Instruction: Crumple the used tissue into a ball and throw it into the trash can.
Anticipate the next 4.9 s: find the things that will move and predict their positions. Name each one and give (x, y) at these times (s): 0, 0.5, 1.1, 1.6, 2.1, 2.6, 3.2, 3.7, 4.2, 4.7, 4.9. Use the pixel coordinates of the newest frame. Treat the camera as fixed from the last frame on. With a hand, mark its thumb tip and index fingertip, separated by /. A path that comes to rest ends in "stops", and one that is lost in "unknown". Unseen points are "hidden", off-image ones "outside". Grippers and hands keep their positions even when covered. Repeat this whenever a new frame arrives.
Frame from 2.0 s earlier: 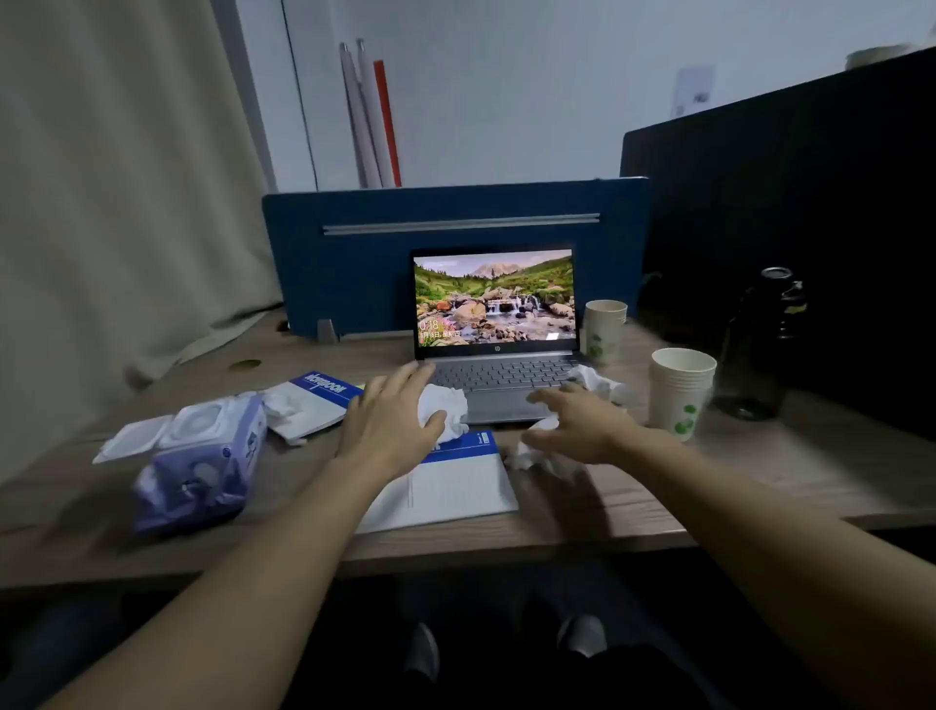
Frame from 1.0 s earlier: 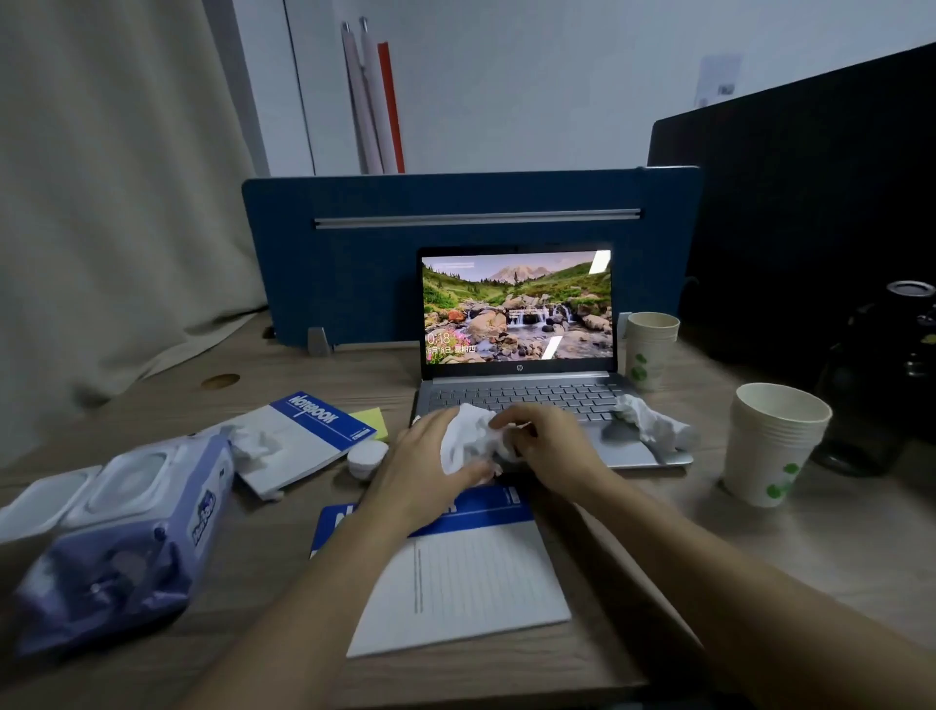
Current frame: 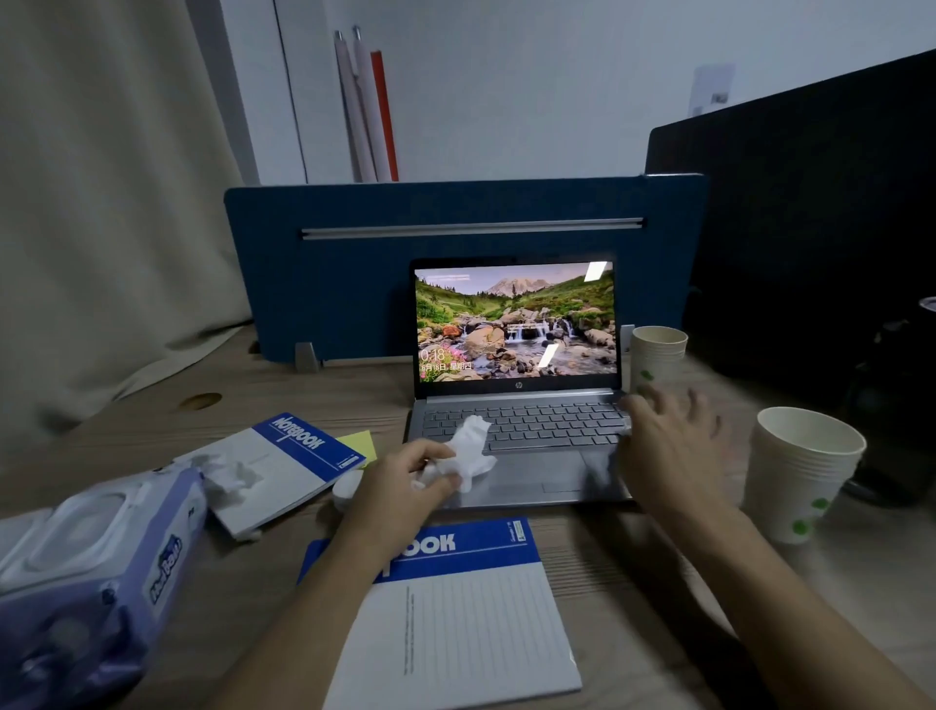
crumpled white tissue wad: (464, 454) (451, 444) (445, 440) (440, 455) (319, 477) (209, 501) (176, 498) (169, 495) (206, 484) (382, 481) (490, 511)
crumpled white tissue: (598, 446) (523, 441) hidden hidden hidden hidden hidden hidden hidden hidden hidden
crumpled white tissue: (225, 476) (225, 476) (225, 476) (225, 476) hidden hidden hidden hidden (270, 451) hidden hidden
left hand: (460, 471)/(454, 453) (450, 459)/(438, 443) (453, 459)/(436, 398) (443, 454)/(435, 430) (318, 473)/(304, 457) (214, 501)/(203, 480) (182, 498)/(164, 480) (177, 495)/(157, 478) (204, 491)/(180, 466) (372, 465)/(383, 425) (513, 500)/(502, 443)
right hand: (628, 448)/(623, 409) (543, 449)/(540, 426) (480, 460)/(460, 440) (497, 466)/(475, 441) (403, 454)/(381, 441) (274, 473)/(258, 450) (249, 470)/(229, 437) (240, 478)/(229, 477) (277, 456)/(276, 446) (407, 470)/(410, 467) (508, 516)/(496, 505)

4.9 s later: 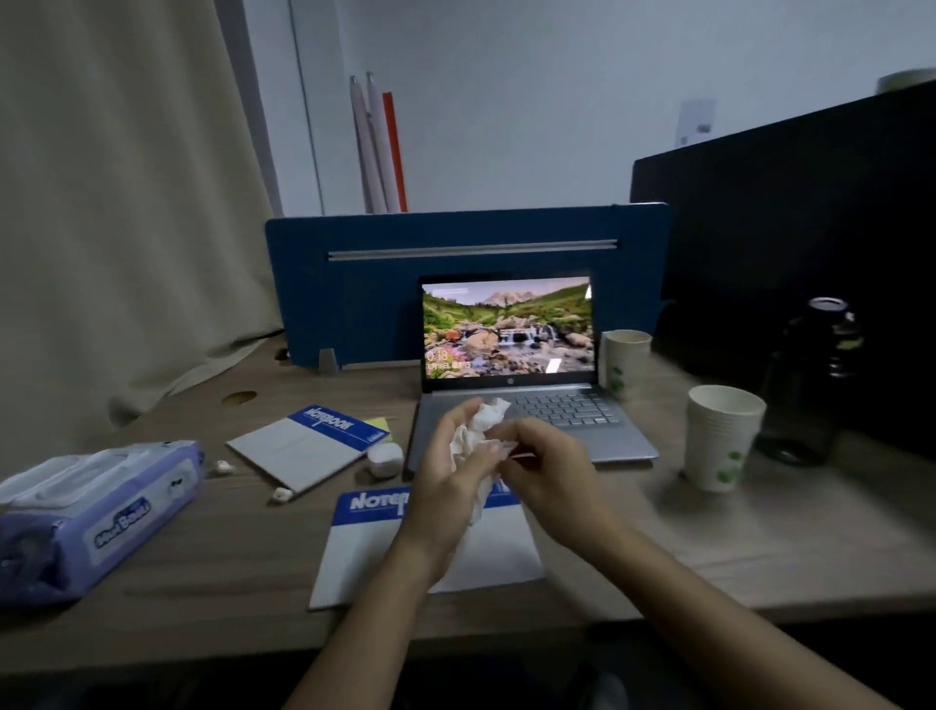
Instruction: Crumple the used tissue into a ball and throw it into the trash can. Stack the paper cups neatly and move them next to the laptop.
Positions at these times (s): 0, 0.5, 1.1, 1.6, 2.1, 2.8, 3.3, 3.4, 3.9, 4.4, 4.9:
crumpled white tissue wad: (480, 444) (842, 629) outside outside outside outside outside outside hidden hidden hidden
stack of paper cups: (721, 438) (721, 438) (721, 438) (721, 438) (721, 438) (721, 438) (721, 438) (721, 438) (721, 438) (708, 420) (667, 331)
left hand: (497, 443)/(490, 404) (827, 627)/(825, 566) outside outside outside outside (798, 707)/(805, 664) (781, 667)/(790, 629) (648, 503)/(644, 475) (698, 444)/(682, 403) (648, 346)/(647, 321)
right hand: (495, 456)/(486, 447) (825, 636)/(827, 575) outside outside outside outside outside/(844, 702) (833, 685)/(833, 661) (732, 514)/(753, 487) (713, 456)/(724, 434) (672, 358)/(683, 332)

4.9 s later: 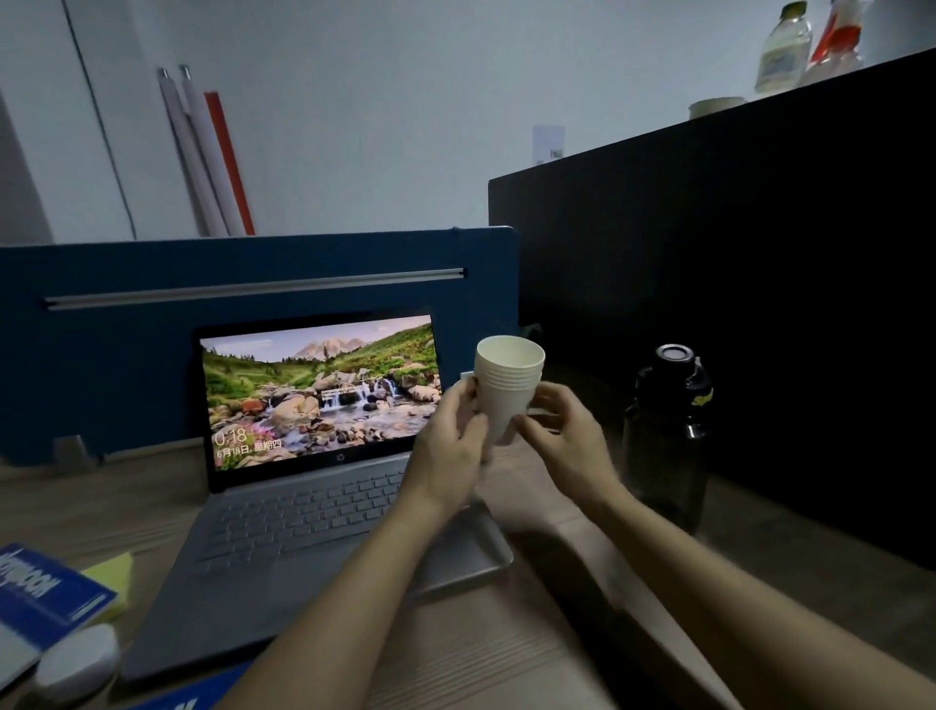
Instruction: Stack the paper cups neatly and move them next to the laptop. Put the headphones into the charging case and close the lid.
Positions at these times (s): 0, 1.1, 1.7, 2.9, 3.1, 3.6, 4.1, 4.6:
stack of paper cups: (506, 385) (479, 400) stops
white earbud charging case: (78, 663) (78, 663) hidden (71, 648) (65, 646) (45, 638) (36, 665) (16, 658)
left hand: (482, 410)/(481, 376) (429, 384)/(433, 372) (232, 467)/(256, 453) (68, 658)/(65, 583) (68, 649)/(69, 578) (37, 657)/(43, 605) (16, 670)/(67, 626) outside/(52, 632)
right hand: (514, 419)/(525, 385) (490, 400)/(507, 373) (338, 477)/(351, 443) (102, 642)/(100, 621) (97, 648)/(94, 619) (91, 643)/(80, 603) (72, 627)/(91, 615) (37, 665)/(69, 633)

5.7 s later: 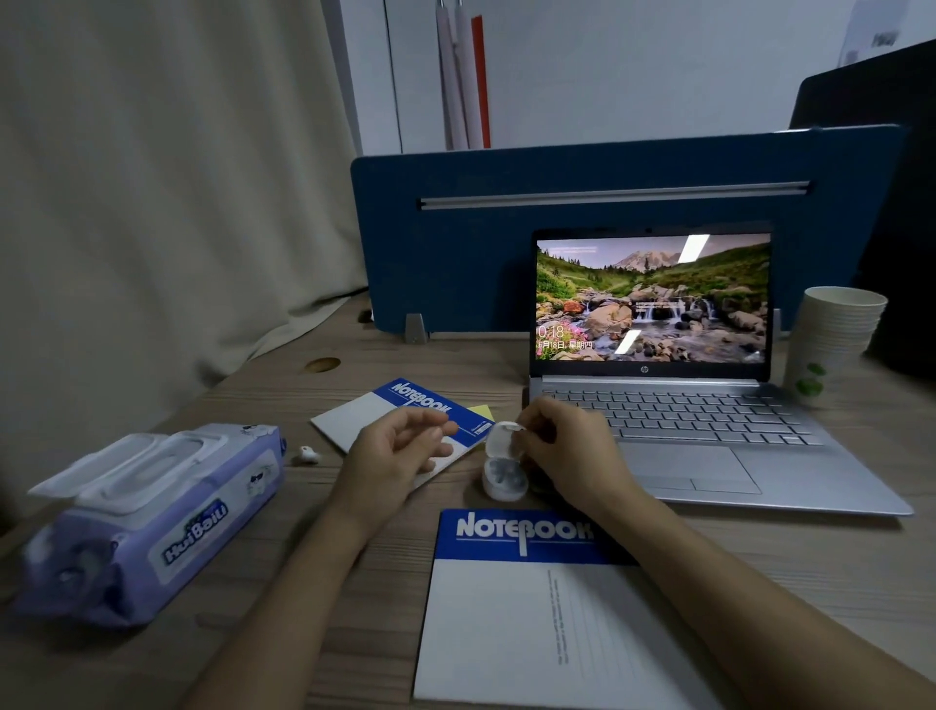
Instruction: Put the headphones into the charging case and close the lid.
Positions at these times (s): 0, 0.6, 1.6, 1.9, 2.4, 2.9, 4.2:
white earbud: (375, 496) (375, 496) (391, 488) (407, 466) (488, 455) (507, 473) (507, 473)
white earbud: (307, 455) (307, 455) (307, 455) (307, 455) (307, 455) (307, 455) (358, 460)
left hand: (436, 427)/(445, 417) (361, 475)/(365, 458) (394, 495)/(390, 479) (406, 473)/(408, 452) (481, 462)/(486, 442) (418, 450)/(426, 434) (370, 462)/(373, 444)
right hand: (520, 431)/(515, 428) (531, 434)/(531, 419) (559, 430)/(554, 421) (557, 426)/(552, 424) (550, 421)/(546, 419) (559, 421)/(553, 421) (554, 427)/(548, 427)

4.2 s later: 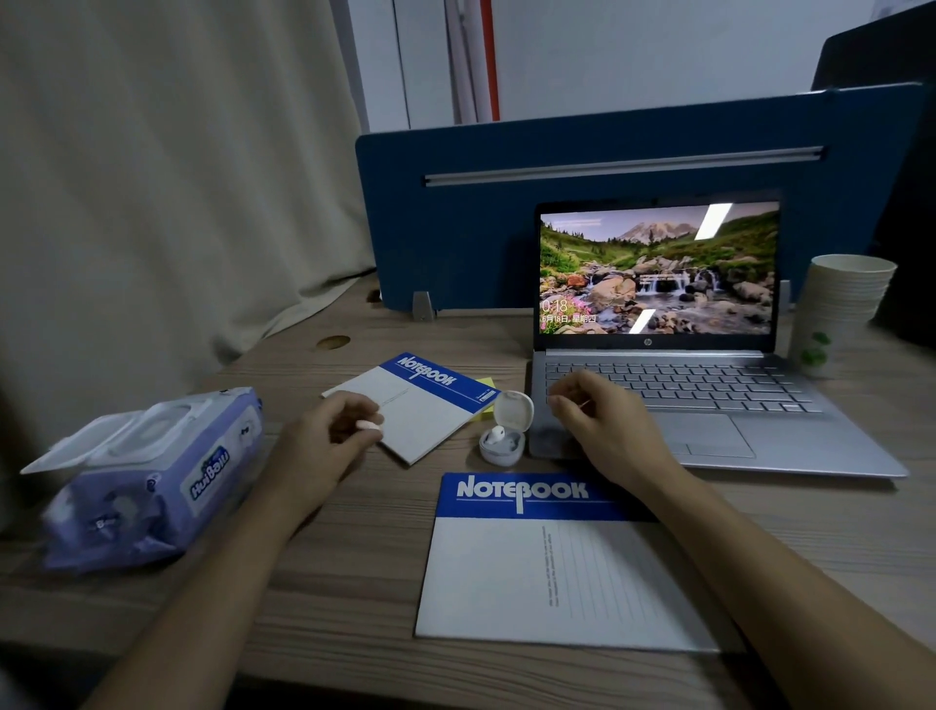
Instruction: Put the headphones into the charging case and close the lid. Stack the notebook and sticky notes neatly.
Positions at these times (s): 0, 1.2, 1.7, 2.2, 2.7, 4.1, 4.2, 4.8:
white earbud charging case: (503, 439) (503, 439) (504, 440) (501, 442) (391, 418) (356, 445) stops
white earbud: (367, 426) (500, 433) (495, 437) hidden hidden hidden hidden hidden
blue and white notebook: (560, 555) (560, 555) (560, 555) (560, 555) (560, 555) (560, 555) (566, 555) (509, 509)
left hand: (378, 429)/(381, 412) (503, 436)/(508, 412) (482, 421)/(474, 387) (515, 461)/(512, 409) (416, 426)/(403, 388) (502, 521)/(490, 464) (502, 522)/(486, 469) (443, 434)/(428, 427)
right hand: (555, 396)/(549, 396) (559, 393)/(552, 393) (550, 408)/(521, 402) (561, 411)/(526, 410) (568, 408)/(536, 408) (575, 405)/(549, 402) (575, 404)/(550, 400) (552, 399)/(548, 423)

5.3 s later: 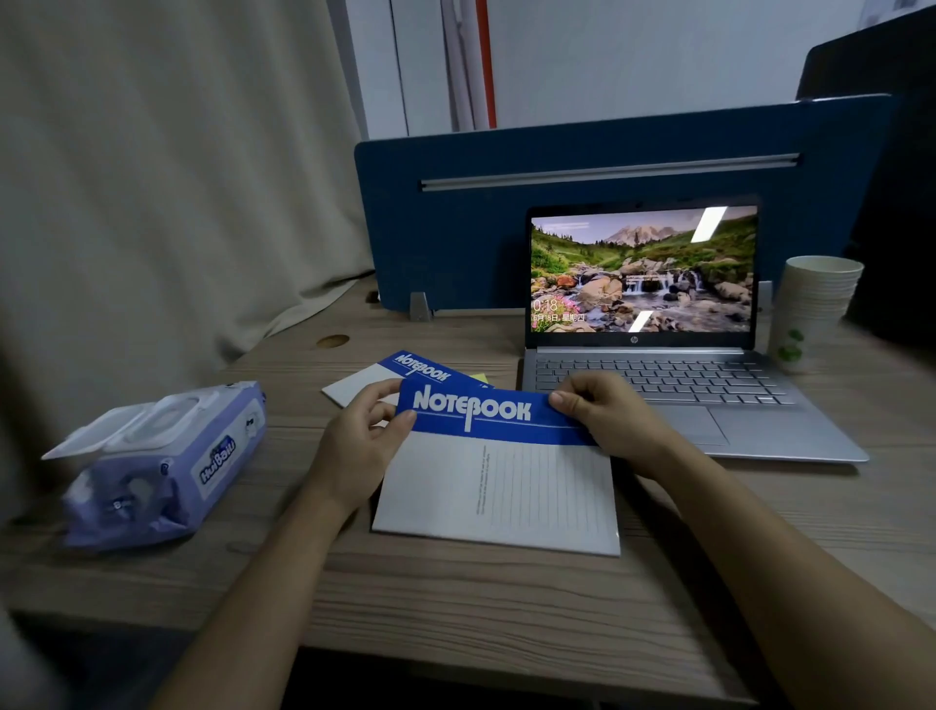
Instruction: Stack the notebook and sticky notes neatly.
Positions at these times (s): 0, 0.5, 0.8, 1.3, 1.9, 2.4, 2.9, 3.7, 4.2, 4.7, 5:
blue and white notebook: (497, 461) (474, 413) (472, 411) (425, 376) (405, 393) (408, 382) (413, 378) (425, 331) (403, 338) (395, 342) (387, 347)
blue and white notebook: (388, 376) (388, 376) (388, 376) (388, 376) (388, 376) (388, 376) hidden hidden (326, 241) (322, 270) (320, 285)
left hand: (409, 410)/(405, 383) (391, 396)/(383, 364) (407, 423)/(384, 362) (365, 368)/(345, 344) (357, 382)/(349, 371) (362, 389)/(372, 388) (373, 376)/(387, 374) (385, 376)/(383, 353) (346, 360)/(350, 335) (338, 361)/(350, 339) (333, 362)/(340, 343)
right hand: (548, 391)/(554, 413) (567, 377)/(549, 382) (567, 373)/(548, 376) (491, 350)/(496, 341) (472, 379)/(459, 371) (475, 383)/(464, 370) (480, 380)/(464, 365) (482, 361)/(478, 342) (471, 368)/(468, 338) (455, 382)/(446, 348) (452, 386)/(450, 350)

